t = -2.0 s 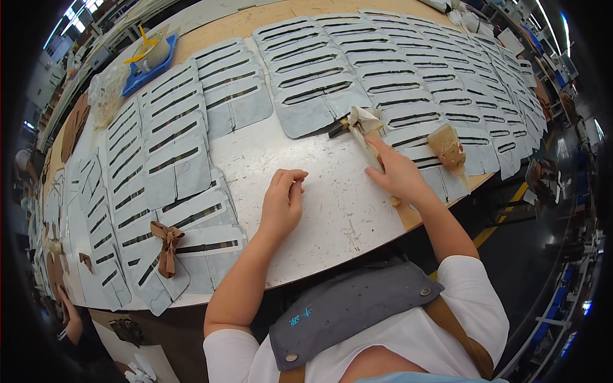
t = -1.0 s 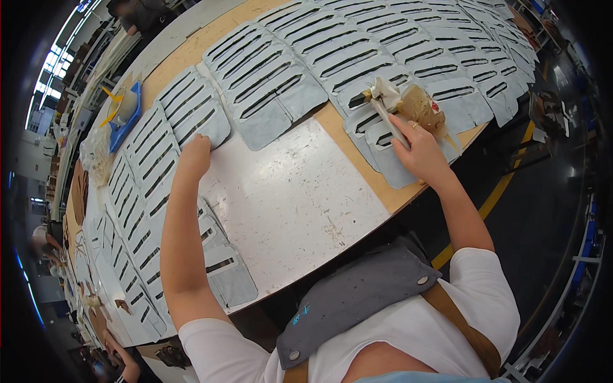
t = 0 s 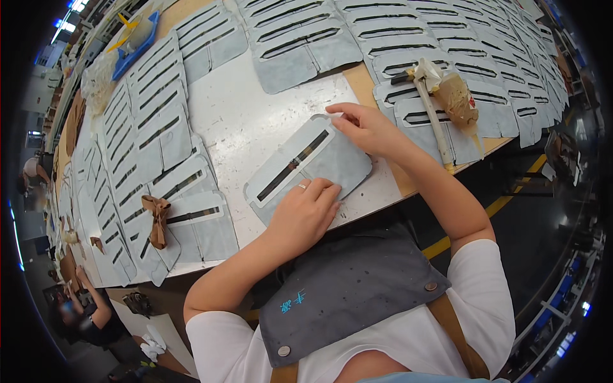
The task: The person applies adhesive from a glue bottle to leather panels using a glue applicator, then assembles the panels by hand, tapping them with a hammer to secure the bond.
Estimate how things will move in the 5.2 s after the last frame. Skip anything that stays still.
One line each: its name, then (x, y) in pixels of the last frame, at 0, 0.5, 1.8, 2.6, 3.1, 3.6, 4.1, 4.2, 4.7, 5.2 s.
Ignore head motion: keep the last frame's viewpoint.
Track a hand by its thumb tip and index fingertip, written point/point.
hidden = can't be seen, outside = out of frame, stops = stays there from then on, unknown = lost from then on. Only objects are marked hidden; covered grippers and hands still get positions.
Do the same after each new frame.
grey slotted leather panel: (308, 170) (311, 172) (311, 162) (307, 169) (306, 165) (297, 162) (292, 160) (290, 160) stops
left hand: (326, 201)/(336, 182) (329, 163)/(331, 143) (327, 165)/(338, 139) (322, 153)/(329, 129) (261, 173)/(258, 157) (258, 158)/(257, 157) (257, 180)/(262, 171) (257, 180)/(262, 173) (258, 185)/(259, 178) (250, 194)/(256, 185)
right hand: (333, 123)/(327, 114) (343, 133)/(328, 111) (361, 156)/(348, 140) (360, 154)/(346, 140) (294, 187)/(274, 177) (292, 179)/(272, 169) (293, 182)/(271, 174) (293, 183)/(270, 175) (292, 180)/(269, 168) (289, 187)/(271, 180)

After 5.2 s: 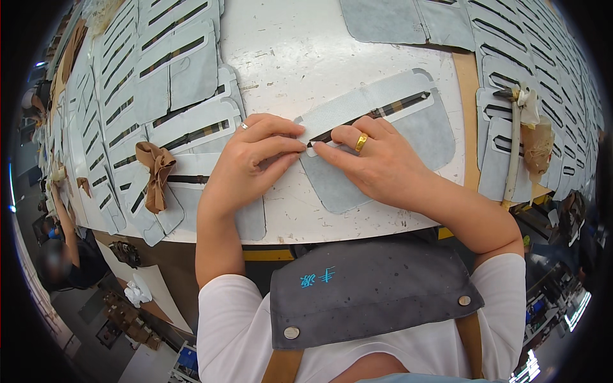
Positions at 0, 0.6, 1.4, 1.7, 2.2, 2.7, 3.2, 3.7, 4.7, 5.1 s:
grey slotted leather panel: (377, 139) (376, 139) (375, 140) (368, 142) (366, 130) (370, 115) (367, 129) (371, 126) (373, 131) (377, 126)
left hand: (289, 158)/(301, 149) (295, 155)/(299, 147) (295, 147)/(301, 143) (305, 138)/(311, 125) (393, 140)/(396, 110) (387, 122)/(387, 85) (398, 113)/(389, 95) (390, 94)/(396, 84) (372, 116)/(384, 104) (373, 112)/(394, 103)
right hand: (345, 163)/(325, 148) (346, 163)/(325, 146) (348, 163)/(317, 152) (366, 121)/(347, 104) (388, 77)/(383, 65) (422, 95)/(419, 71) (421, 101)/(415, 77) (422, 99)/(422, 74) (417, 112)/(412, 87) (441, 102)/(434, 87)

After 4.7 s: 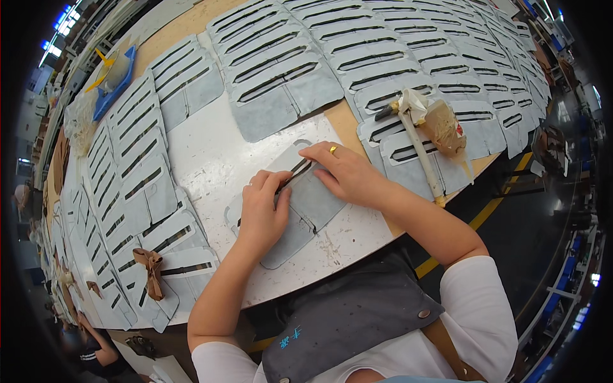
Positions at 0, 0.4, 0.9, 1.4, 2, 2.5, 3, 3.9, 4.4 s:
hammer with cloth-wrapped head: (412, 131) (412, 131) (412, 131) (412, 131) (412, 131) (412, 131) (412, 131) (409, 119) (328, 167)
grey slotted leather panel: (289, 202) (292, 198) (289, 190) (288, 190) (290, 190) (290, 190) (293, 191) stops
left hand: (287, 191)/(291, 179) (288, 187)/(299, 174) (282, 190)/(283, 178) (280, 194)/(283, 183) (280, 194)/(288, 182) (279, 190)/(288, 178) (255, 218)/(257, 207) (286, 210)/(289, 196) (291, 216)/(295, 198)
right hand: (318, 172)/(304, 157) (335, 154)/(321, 147) (309, 175)/(300, 164) (303, 181)/(292, 177) (311, 180)/(297, 171) (316, 174)/(301, 163) (299, 191)/(283, 183) (412, 130)/(416, 110) (354, 174)/(334, 141)

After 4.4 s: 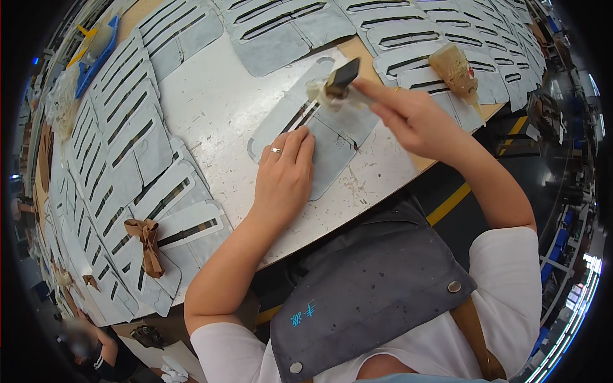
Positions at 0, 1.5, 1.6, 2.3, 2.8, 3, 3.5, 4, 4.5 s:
hammer with cloth-wrapped head: (354, 93) (423, 68) stops
grey slotted leather panel: (313, 128) (299, 117) (298, 119) (299, 129) (301, 124) (301, 124) (307, 122) stops
left hand: (305, 157)/(309, 136) (314, 180)/(317, 183) (328, 190)/(327, 189) (325, 148)/(340, 131) (314, 155)/(324, 135) (311, 163)/(323, 144) (318, 157)/(323, 140) (305, 164)/(314, 151) (308, 170)/(321, 148)
right hand: (379, 103)/(357, 69) (375, 113)/(366, 102) (362, 130)/(354, 121) (362, 131)/(355, 121) (354, 142)/(344, 120) (352, 143)/(337, 129) (338, 149)/(327, 134) (336, 157)/(329, 149) (338, 151)/(333, 139)

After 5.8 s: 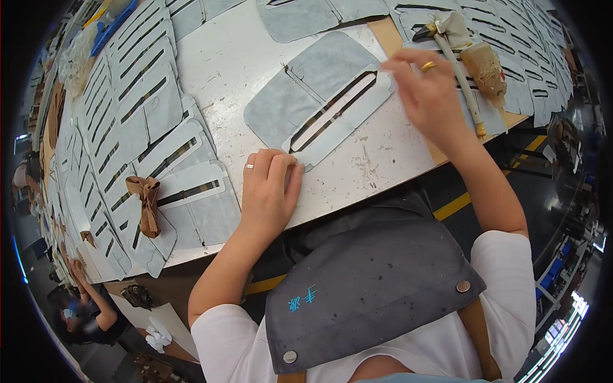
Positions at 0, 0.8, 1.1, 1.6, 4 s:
hammer with cloth-wrapped head: (451, 59) (403, 83) (411, 68) (370, 106) (453, 57)
translucent glue squeeze bottle: (485, 73) (485, 73) (485, 73) (485, 73) (463, 126)
left hand: (297, 168)/(295, 158) (325, 157)/(340, 135) (324, 159)/(338, 139) (314, 155)/(327, 139) (365, 123)/(363, 122)
right hand: (399, 86)/(386, 72) (408, 126)/(391, 80) (394, 122)/(381, 67) (385, 133)/(368, 92) (435, 158)/(463, 110)

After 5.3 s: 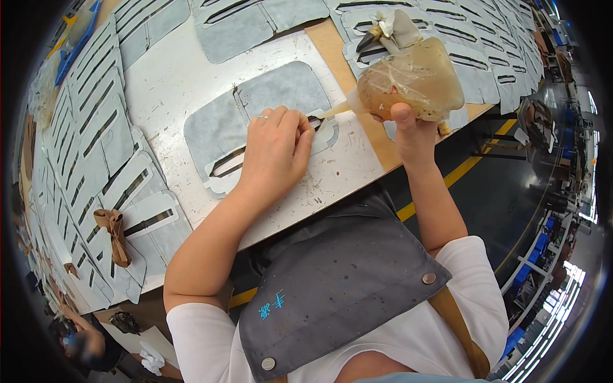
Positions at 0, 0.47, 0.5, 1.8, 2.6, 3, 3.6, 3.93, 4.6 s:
translucent glue squeeze bottle: (407, 84) (402, 102) (400, 102) (386, 69) (375, 90) (382, 54) (367, 63) (441, 50) (471, 76)
grey slotted leather panel: (260, 128) (260, 129) (260, 130) (243, 137) (245, 139) (246, 140) (249, 141) (247, 136) (236, 95)
left hand: (304, 136)/(302, 133) (306, 135)/(303, 133) (305, 134)/(302, 133) (272, 123)/(272, 113) unknown
right hand: (395, 108)/(393, 77) (363, 143)/(388, 94) (359, 141)/(386, 93) (378, 84)/(372, 59) (336, 129)/(356, 69) (387, 71)/(372, 45) (338, 103)/(360, 53) (436, 68)/(437, 39) (429, 95)/(435, 83)

